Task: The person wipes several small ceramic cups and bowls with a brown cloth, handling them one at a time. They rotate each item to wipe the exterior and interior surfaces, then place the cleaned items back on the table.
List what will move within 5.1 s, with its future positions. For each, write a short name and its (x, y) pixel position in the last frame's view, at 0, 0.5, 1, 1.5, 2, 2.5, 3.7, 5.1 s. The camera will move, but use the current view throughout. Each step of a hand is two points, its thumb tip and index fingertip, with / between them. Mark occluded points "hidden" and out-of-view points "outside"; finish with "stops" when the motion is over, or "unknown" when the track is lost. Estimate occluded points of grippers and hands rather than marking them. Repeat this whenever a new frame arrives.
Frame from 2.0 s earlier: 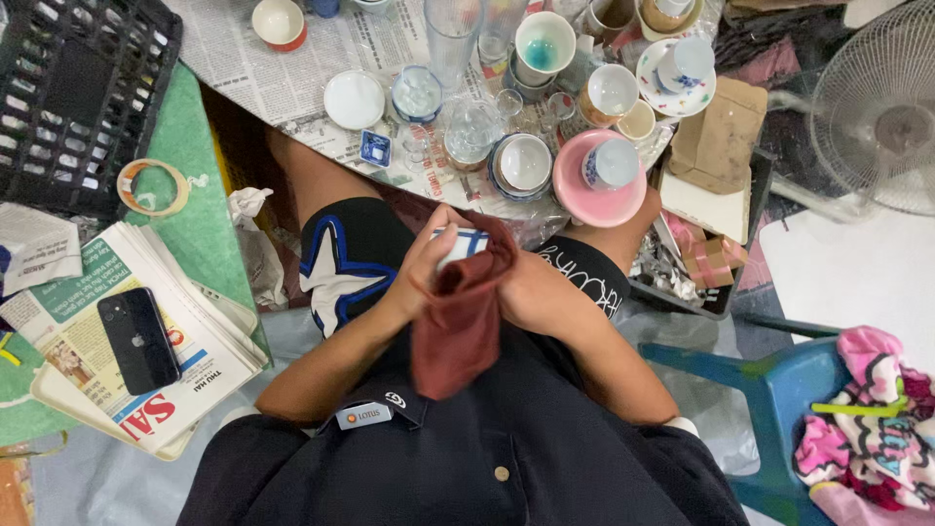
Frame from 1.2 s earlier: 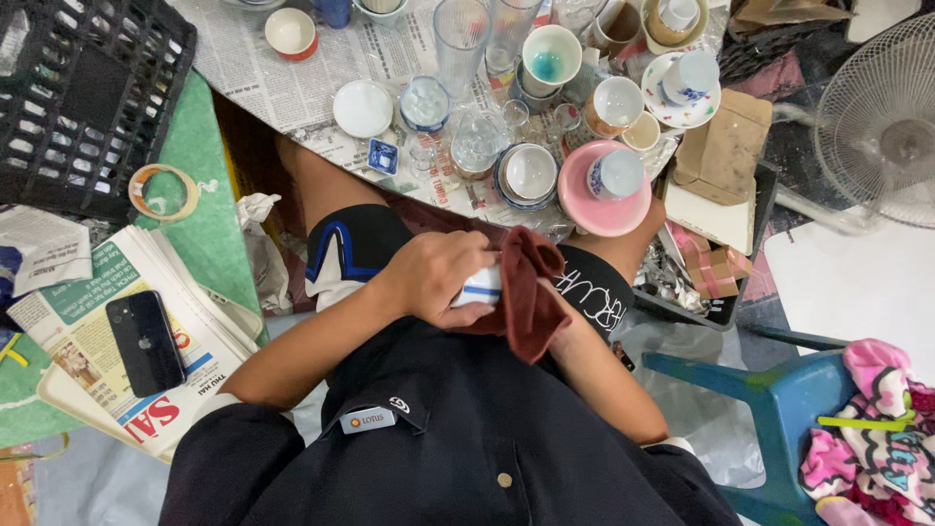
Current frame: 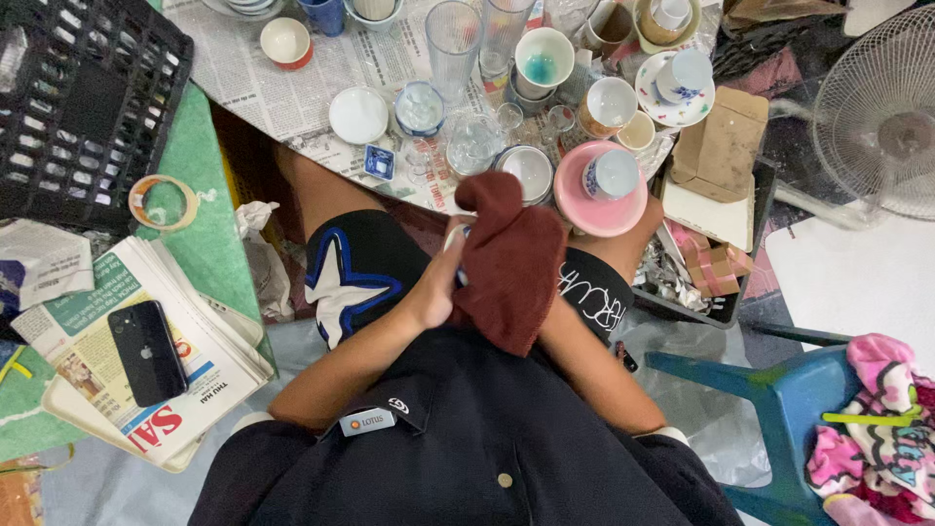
white cup with blue stripes: (460, 257) (479, 249) (496, 242) (428, 210) (259, 14) (274, 18) (280, 23) (280, 23)
brown cloth: (508, 263) (502, 260) (530, 260) (518, 250) (438, 241) (435, 255) (456, 273) (419, 240)
left hand: (457, 233)/(490, 220) (490, 273)/(496, 239) (517, 262)/(493, 209) (433, 223)/(423, 173) (293, 28)/outside (303, 39)/outside (369, 126)/(336, 72) (403, 239)/(430, 227)
right hand: (462, 250)/(473, 194) (455, 255)/(459, 233) (494, 242)/(517, 217) (453, 266)/(443, 215) (413, 254)/(387, 227) (422, 271)/(403, 248) (431, 285)/(423, 258) (442, 285)/(432, 235)

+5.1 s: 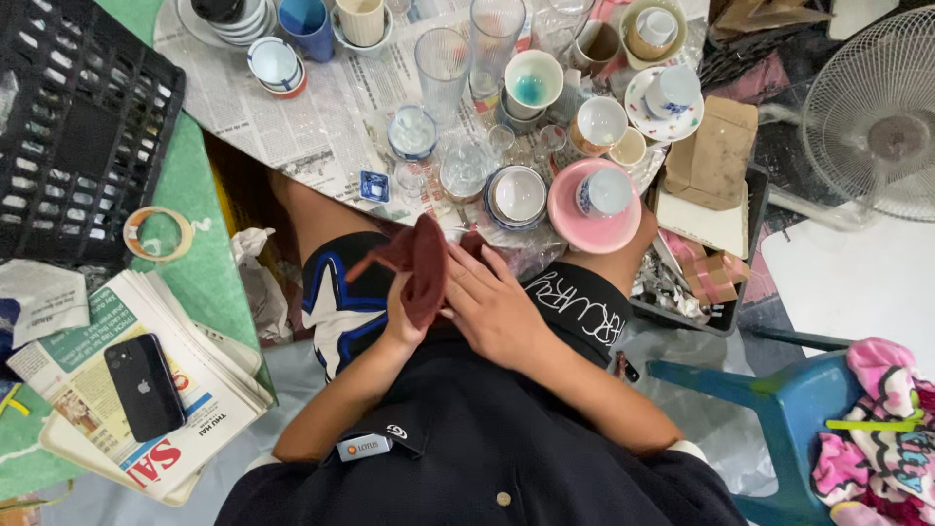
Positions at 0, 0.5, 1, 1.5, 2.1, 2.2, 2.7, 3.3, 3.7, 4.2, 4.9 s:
brown cloth: (422, 269) (508, 304) (574, 265) (423, 314) (476, 300) (504, 315) (496, 315) (484, 294) (495, 296) (485, 299) (438, 296)
small white saucer: hidden (457, 286) (462, 295) (446, 350) hidden hidden hidden hidden hidden hidden hidden
left hand: (407, 266)/(433, 253) (438, 272)/(461, 264) (440, 256)/(469, 269) (440, 316)/(440, 287) (423, 284)/(421, 294) (400, 251)/(401, 262) (468, 312)/(480, 275) (464, 278)/(446, 266) (480, 294)/(471, 264) (473, 296)/(473, 274) (413, 298)/(411, 270)
right hand: (446, 315)/(434, 268) (565, 288)/(549, 276) (526, 294)/(525, 270) (443, 366)/(407, 313) (525, 323)/(537, 294) (538, 328)/(541, 305) (491, 320)/(508, 290) (511, 282)/(496, 242) (514, 274)/(511, 266) (487, 304)/(497, 284) (450, 296)/(453, 277)

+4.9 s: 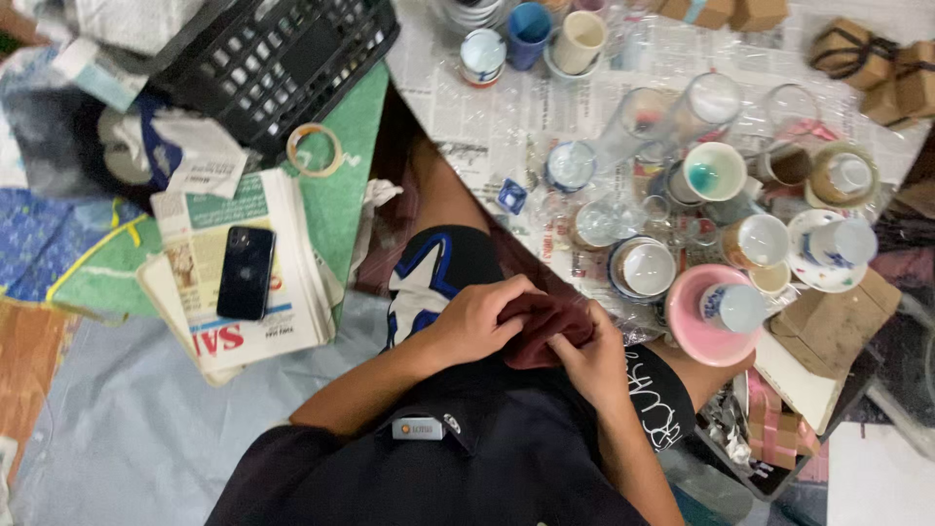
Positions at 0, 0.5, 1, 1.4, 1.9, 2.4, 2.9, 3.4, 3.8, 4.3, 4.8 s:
brown cloth: (545, 327) (531, 312) (532, 325) (551, 323) (547, 331) (546, 329) (555, 330) (548, 331) (547, 350) (547, 351) (556, 344)
left hand: (529, 320)/(539, 294) (504, 300)/(526, 271) (513, 302)/(524, 283) (511, 319)/(538, 290) (528, 310)/(516, 299) (525, 316)/(533, 295) (542, 318)/(537, 288) (539, 315)/(538, 293) (551, 329)/(538, 309) (536, 344)/(543, 324) (544, 312)/(552, 299)
right hand: (549, 331)/(560, 315) (551, 319)/(553, 291) (564, 316)/(552, 316) (561, 320)/(573, 306) (565, 328)/(561, 326) (549, 327)/(564, 307) (577, 327)/(579, 306) (569, 326)/(570, 299) (583, 325)/(573, 316) (562, 351)/(569, 335) (586, 340)/(587, 304)

